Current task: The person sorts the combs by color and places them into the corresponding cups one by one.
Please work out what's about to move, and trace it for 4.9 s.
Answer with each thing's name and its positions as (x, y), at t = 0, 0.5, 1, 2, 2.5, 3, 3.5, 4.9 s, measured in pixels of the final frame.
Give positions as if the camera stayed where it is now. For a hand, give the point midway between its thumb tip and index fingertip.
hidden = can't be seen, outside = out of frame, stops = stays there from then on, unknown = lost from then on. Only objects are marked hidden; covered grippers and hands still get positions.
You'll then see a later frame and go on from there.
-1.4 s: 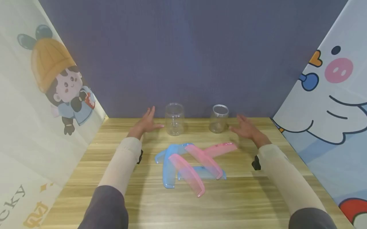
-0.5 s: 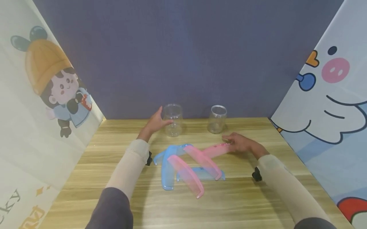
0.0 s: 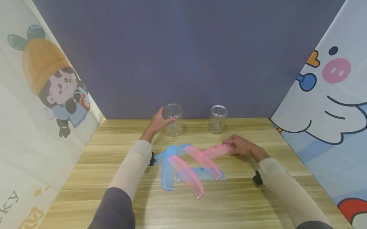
pink plastic comb: (216, 151) (216, 151) (217, 151) (219, 147) (221, 143) (222, 138) (219, 128) (194, 107)
right hand: (228, 149) (228, 150) (229, 150) (233, 144) (235, 139) (237, 134) (236, 125) (208, 103)

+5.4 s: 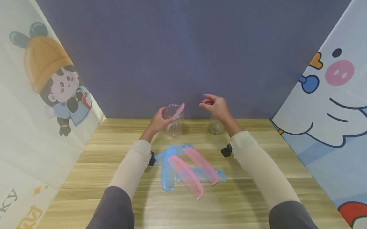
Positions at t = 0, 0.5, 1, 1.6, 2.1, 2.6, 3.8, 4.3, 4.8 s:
pink plastic comb: (202, 165) (202, 165) (202, 165) (202, 165) (202, 165) (202, 164) (200, 159) (202, 156) (204, 151)
right hand: (203, 100) (207, 111) (212, 131) (213, 152) (211, 168) (212, 175) (217, 168) (219, 158) (221, 151)

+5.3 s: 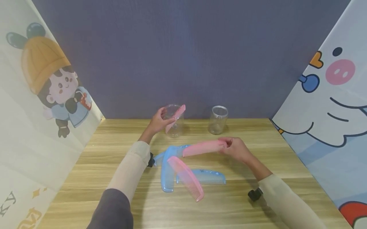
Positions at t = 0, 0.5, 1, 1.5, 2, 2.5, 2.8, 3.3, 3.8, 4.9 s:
pink plastic comb: (205, 148) (206, 140) (206, 127) (201, 110) (194, 104) (182, 108) (176, 116) stops
right hand: (221, 146) (222, 139) (223, 126) (218, 109) (209, 100) (204, 94) (204, 99) (203, 120) (202, 140) (197, 180)

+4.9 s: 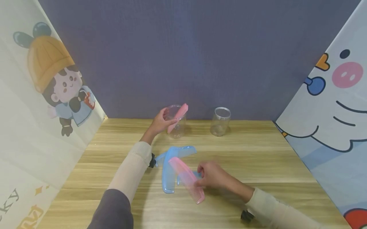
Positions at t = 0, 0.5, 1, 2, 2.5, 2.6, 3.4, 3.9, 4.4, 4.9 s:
pink plastic comb: (188, 179) (187, 178) (186, 176) (184, 174) (188, 169) (188, 168) (191, 160) (193, 151) (193, 139) (194, 122)
right hand: (199, 182) (197, 190) (200, 190) (205, 184) (207, 175) (206, 173) (207, 161) (210, 150) (209, 138) (211, 121)

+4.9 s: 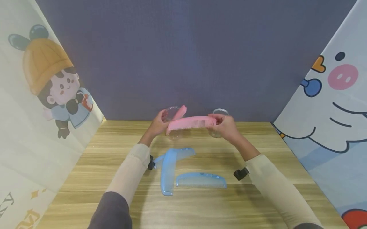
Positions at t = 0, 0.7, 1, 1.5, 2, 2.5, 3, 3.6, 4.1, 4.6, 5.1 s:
pink plastic comb: (192, 123) (190, 107) (189, 105) (175, 117) stops
blue plastic comb: (168, 172) (168, 172) (168, 172) (168, 172) (168, 172) (168, 172) (168, 172) (168, 172) (168, 173) (170, 173) (177, 173)
left hand: (171, 115) (171, 115) (172, 115) (172, 116) (172, 118) (170, 129) (165, 144) (166, 153) (176, 153) (171, 154) (171, 158)
right hand: (209, 122) (205, 104) (202, 99) (205, 100) (214, 103) (224, 107) (225, 113) (224, 115) stops

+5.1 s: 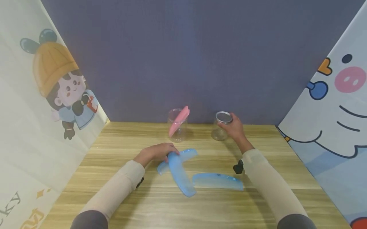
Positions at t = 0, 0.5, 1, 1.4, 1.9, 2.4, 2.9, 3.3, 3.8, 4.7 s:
blue plastic comb: (179, 175) (181, 174) (180, 172) (182, 167) (187, 156) (191, 139) (197, 123) (202, 117) (207, 114) (223, 118)
left hand: (174, 160) (170, 162) (168, 159) (168, 154) (172, 146) (175, 134) (182, 122) (190, 114) (199, 108) (204, 108)

